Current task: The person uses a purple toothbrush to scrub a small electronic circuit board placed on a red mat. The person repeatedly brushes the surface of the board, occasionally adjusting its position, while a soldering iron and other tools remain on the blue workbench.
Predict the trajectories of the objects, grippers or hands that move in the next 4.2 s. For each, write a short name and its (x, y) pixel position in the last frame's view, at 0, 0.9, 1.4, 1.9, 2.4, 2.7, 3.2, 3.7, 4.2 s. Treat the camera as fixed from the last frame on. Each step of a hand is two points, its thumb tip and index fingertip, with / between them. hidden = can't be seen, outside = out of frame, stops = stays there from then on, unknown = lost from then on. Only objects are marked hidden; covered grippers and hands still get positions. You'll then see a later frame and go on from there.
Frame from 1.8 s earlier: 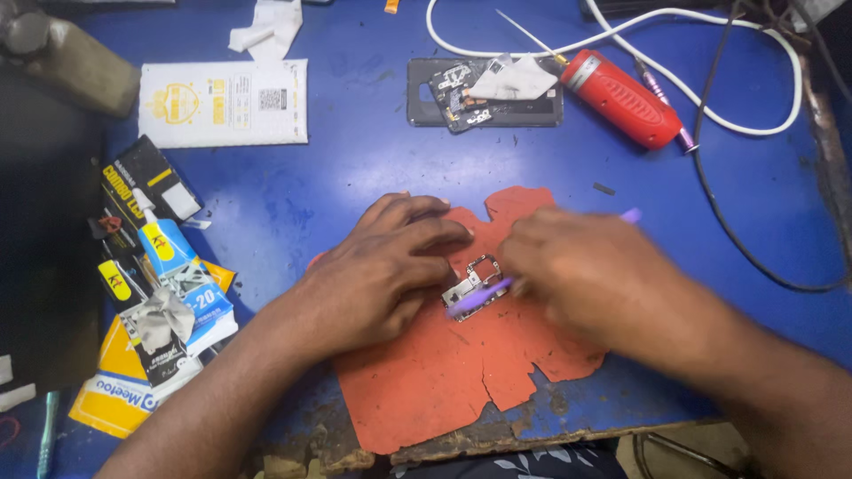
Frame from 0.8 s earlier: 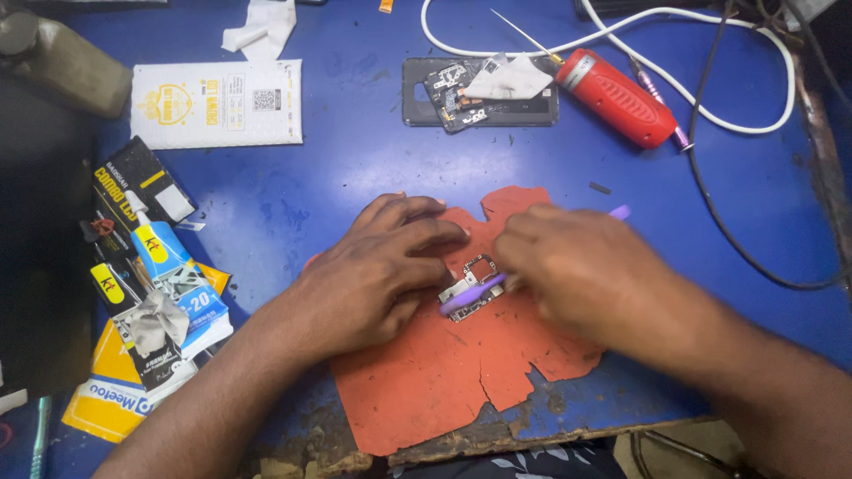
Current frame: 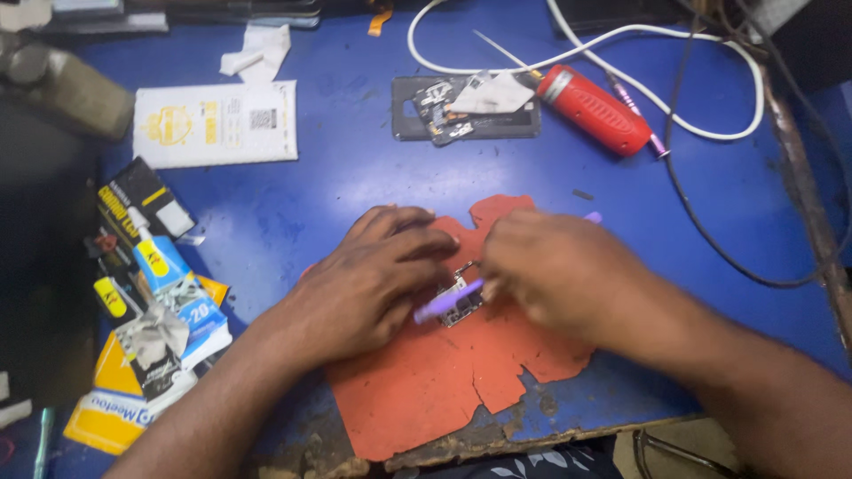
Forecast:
purple toothbrush: (507, 267) (357, 187) (378, 252) (379, 246) (386, 248) (391, 250) (390, 244) (389, 246) (412, 248)
small circuit board with silver shields: (462, 294) (458, 294) (470, 259) (468, 257) (472, 254) (480, 263) stops
left hand: (421, 296)/(447, 278) (365, 202)/(360, 193) (385, 262)/(389, 255) (385, 256)/(389, 256) (381, 259)/(392, 257) (385, 264)/(396, 262) (393, 251)/(399, 253) (398, 260)/(399, 257) (411, 264)/(417, 256)
right hand: (492, 291)/(491, 282) (485, 312)/(471, 263) (518, 225)/(504, 204) (531, 237)/(483, 225) (525, 269)/(474, 235) (509, 291)/(485, 245) (516, 280)/(490, 250) stops

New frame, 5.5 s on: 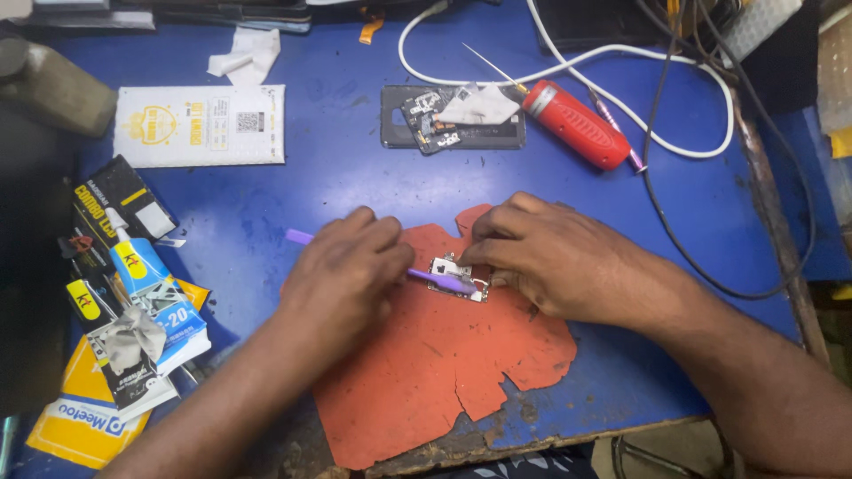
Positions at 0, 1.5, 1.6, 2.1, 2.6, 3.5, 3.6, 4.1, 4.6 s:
purple toothbrush: (381, 263) (365, 258) (376, 258) (395, 261) (368, 260) (406, 277) (378, 272) (371, 267) (405, 269)
left hand: (373, 278)/(381, 276) (381, 271)/(385, 266) (382, 270)/(391, 261) (394, 275)/(398, 270) (383, 270)/(387, 265) (400, 288)/(407, 284) (390, 286)/(399, 272) (376, 278)/(389, 271) (402, 283)/(411, 281)
right hand: (495, 289)/(466, 263) (496, 287)/(465, 261) (501, 286)/(464, 260) (504, 288)/(463, 260) stops

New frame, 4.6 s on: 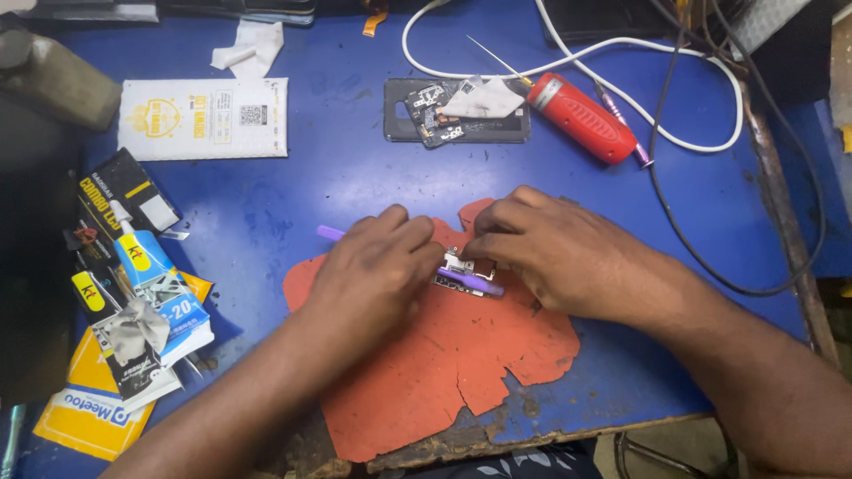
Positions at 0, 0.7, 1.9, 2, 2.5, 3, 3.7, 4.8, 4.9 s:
purple toothbrush: (410, 262) (383, 253) (394, 254) (403, 258) (374, 257) (374, 258) (379, 262) (402, 257) (368, 254)
left hand: (407, 276)/(416, 274) (388, 266)/(394, 259) (398, 270)/(405, 265) (406, 270)/(406, 267) (380, 272)/(386, 261) (377, 275)/(383, 266) (382, 278)/(393, 266) (407, 272)/(410, 267) (381, 269)/(386, 259)

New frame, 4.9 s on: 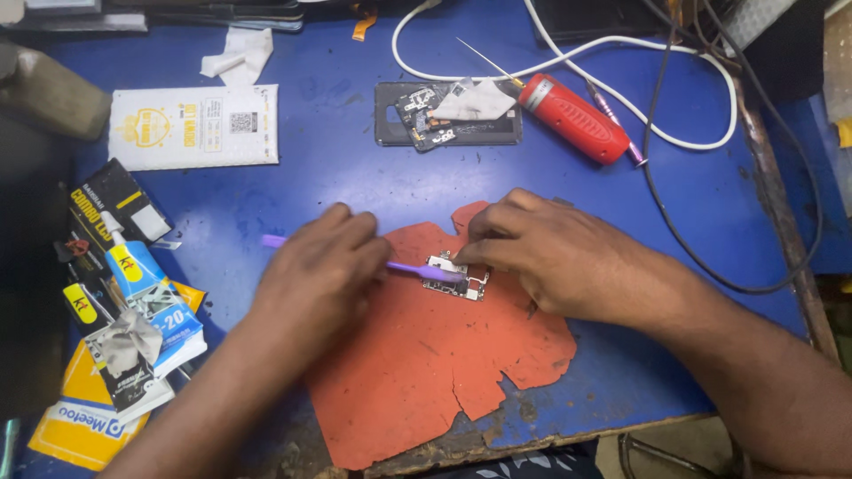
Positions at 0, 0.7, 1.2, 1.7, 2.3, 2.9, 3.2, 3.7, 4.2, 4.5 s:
purple toothbrush: (363, 259) (376, 264) (369, 265) (396, 268) (363, 264) (401, 265) (367, 262) (372, 269) (361, 259) (366, 257)
left hand: (377, 274)/(381, 265) (376, 288)/(389, 274) (373, 285)/(389, 274) (391, 288)/(403, 279) (371, 281)/(379, 270) (406, 276)/(408, 276) (367, 285)/(388, 265) (368, 291)/(381, 282) (370, 276)/(388, 263) (373, 278)/(382, 267)

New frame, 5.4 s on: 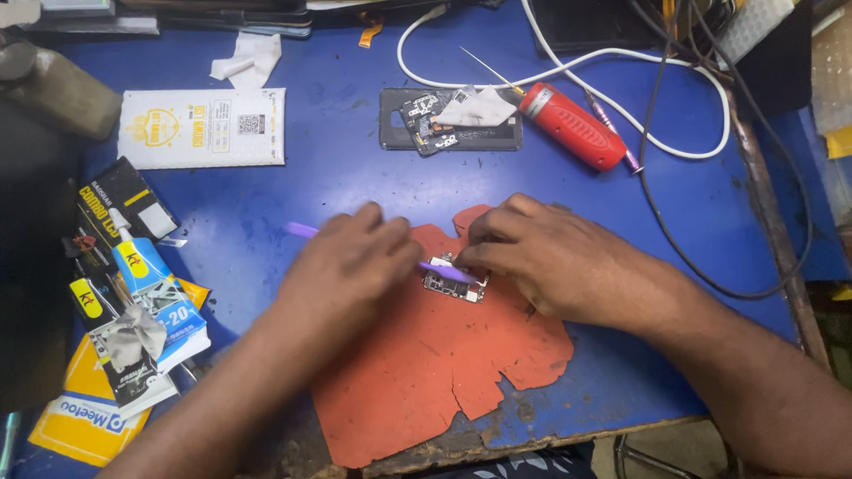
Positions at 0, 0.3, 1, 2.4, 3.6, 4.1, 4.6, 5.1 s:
purple toothbrush: (383, 255) (390, 259) (390, 260) (386, 267) (380, 265) (384, 261) (321, 237) (409, 271)
left hand: (397, 278)/(405, 267) (397, 282)/(402, 275) (403, 278)/(410, 271) (395, 287)/(409, 274) (400, 285)/(410, 268) (398, 280)/(410, 267) (333, 256)/(342, 247) (418, 287)/(415, 269)
right hand: (513, 285)/(458, 259) (513, 285)/(459, 257) (515, 289)/(461, 260) (517, 290)/(462, 260) (515, 284)/(463, 259) (516, 286)/(462, 257) (523, 292)/(458, 260) (479, 272)/(461, 247)

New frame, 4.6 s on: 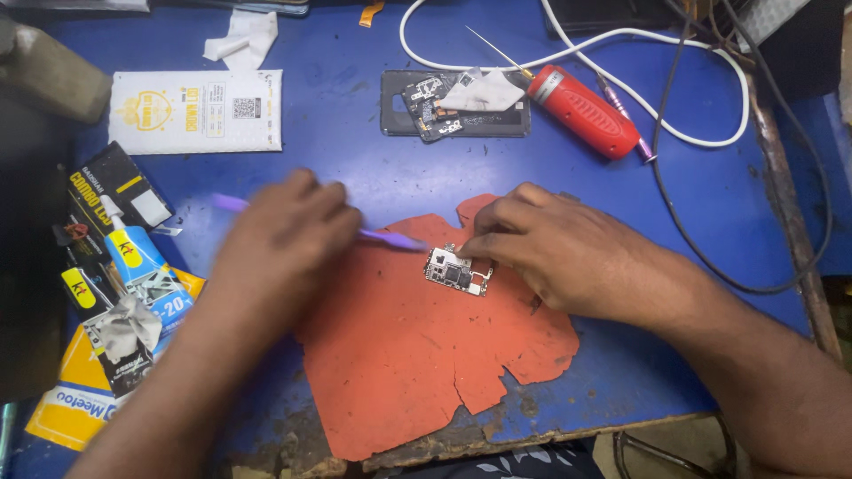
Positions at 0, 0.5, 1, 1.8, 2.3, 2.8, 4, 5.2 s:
purple toothbrush: (321, 225) (414, 261) (528, 193) (526, 171) (527, 172) (531, 166) (496, 266) (491, 260)
small circuit board with silver shields: (458, 271) (459, 270) (459, 270) (459, 274) (460, 275) (456, 266) (442, 282) (443, 283)
left hand: (333, 244)/(343, 235) (423, 277)/(420, 259) (432, 295)/(445, 235) (431, 295)/(438, 252) (434, 296)/(438, 253) (431, 291)/(428, 279) (424, 306)/(429, 259) (421, 307)/(437, 250)
right hand: (526, 284)/(460, 250) (484, 263)/(466, 237) (528, 226)/(506, 201) (537, 182)/(515, 170) (536, 184)/(517, 172) (547, 180)/(535, 166) (511, 284)/(495, 268) (516, 280)/(505, 264)

